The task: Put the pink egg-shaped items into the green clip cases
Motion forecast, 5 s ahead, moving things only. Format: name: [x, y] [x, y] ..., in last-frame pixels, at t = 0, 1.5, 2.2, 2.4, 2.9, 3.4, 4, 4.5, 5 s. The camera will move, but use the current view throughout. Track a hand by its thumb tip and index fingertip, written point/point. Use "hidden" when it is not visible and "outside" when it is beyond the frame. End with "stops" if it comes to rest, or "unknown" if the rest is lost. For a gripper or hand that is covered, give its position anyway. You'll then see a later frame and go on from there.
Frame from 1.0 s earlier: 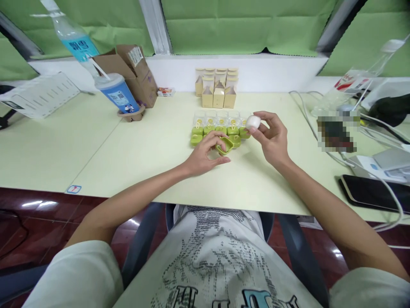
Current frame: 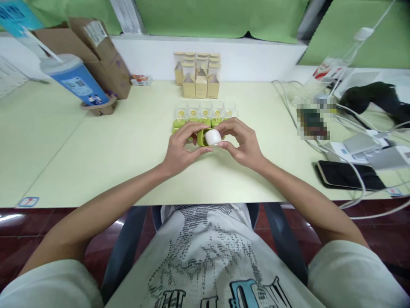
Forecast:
pale pink egg-shaped item: [213, 137] [211, 137] [222, 127] [221, 128] [218, 131] hidden hidden hidden hidden
green clip case: [202, 138] [235, 140] [252, 126] [250, 126] [241, 127] [241, 128] [234, 133] [235, 140] [235, 140]
left hand: [214, 158]/[211, 128] [201, 139]/[213, 124] [215, 156]/[223, 128] [214, 155]/[220, 127] [214, 155]/[220, 123] [199, 135]/[204, 124] [201, 137]/[206, 131] [160, 100]/[159, 97] [174, 104]/[178, 100]
right hand: [216, 149]/[213, 132] [205, 150]/[203, 128] [213, 136]/[219, 118] [213, 136]/[219, 120] [215, 140]/[215, 121] [240, 138]/[235, 126] [232, 140]/[228, 129] [247, 105]/[245, 103] [239, 106]/[228, 98]

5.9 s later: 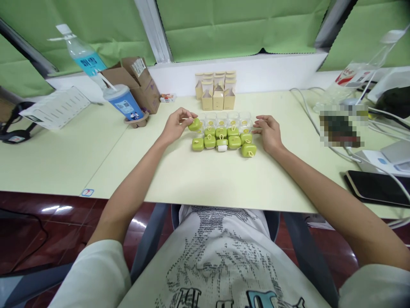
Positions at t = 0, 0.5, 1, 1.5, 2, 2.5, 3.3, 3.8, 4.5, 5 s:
green clip case: [195, 125] [198, 111] [201, 115] stops
green clip case: [198, 145] [198, 145] [198, 145] [198, 145] [198, 145] [201, 144] [200, 118] [200, 120] [199, 122] [200, 123]
left hand: [195, 117]/[190, 118] [199, 107]/[197, 105] [200, 111]/[199, 108] [204, 113]/[199, 112] [201, 109]/[200, 101] [198, 153]/[194, 144] [198, 128]/[196, 118] [197, 131]/[197, 120] [197, 127]/[197, 122] [199, 127]/[198, 122]

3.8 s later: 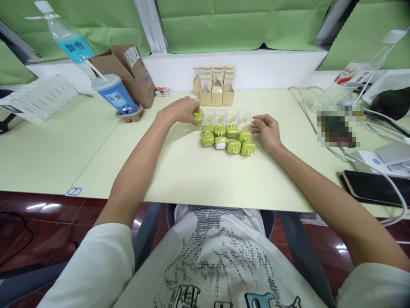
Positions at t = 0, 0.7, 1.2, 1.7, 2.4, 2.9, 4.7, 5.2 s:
green clip case: [208, 129] [208, 129] [208, 129] [208, 129] [208, 129] [207, 129] [209, 110] [209, 113]
left hand: [195, 128]/[195, 116] [195, 123]/[195, 118] [196, 124]/[195, 118] [202, 132]/[205, 103] [204, 124]/[205, 101] [206, 128]/[208, 124] [198, 86]/[204, 102] [199, 89]/[204, 107]
right hand: [253, 120]/[253, 119] [252, 120]/[253, 119] [252, 120]/[254, 119] [251, 120]/[252, 118] [245, 120]/[247, 116] [250, 118]/[253, 116] [209, 116]/[209, 110] [205, 113]/[208, 110]

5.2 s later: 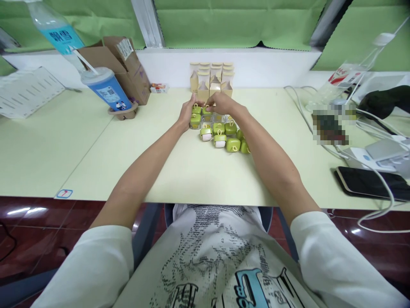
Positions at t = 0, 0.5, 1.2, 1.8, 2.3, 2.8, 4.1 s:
green clip case: [206, 133] [207, 134] [213, 104] [208, 116] [208, 118] stops
green clip case: [218, 128] [218, 128] [218, 128] [218, 128] [218, 128] [218, 128] [247, 73]
right hand: [203, 111]/[206, 107] [208, 134]/[206, 130] [204, 114]/[205, 101] [208, 121]/[202, 112] [207, 123]/[203, 117] [208, 125]/[203, 118] [245, 58]/[241, 68]

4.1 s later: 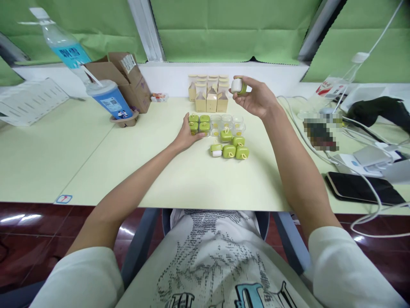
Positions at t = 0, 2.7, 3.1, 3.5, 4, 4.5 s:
green clip case: [239, 86] [215, 119] stops
green clip case: [217, 151] [216, 153] [208, 114] [215, 89] [218, 87] [217, 105]
right hand: [237, 73]/[234, 81] [209, 160]/[214, 146] [208, 113]/[200, 109] [220, 86]/[213, 63] [217, 85]/[217, 71] unknown

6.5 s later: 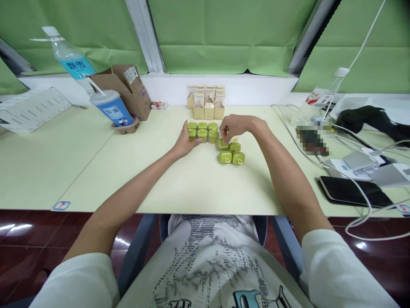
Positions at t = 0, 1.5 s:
green clip case: [224, 144] [225, 123]
right hand: [220, 149]/[227, 139] [223, 125]/[216, 120]

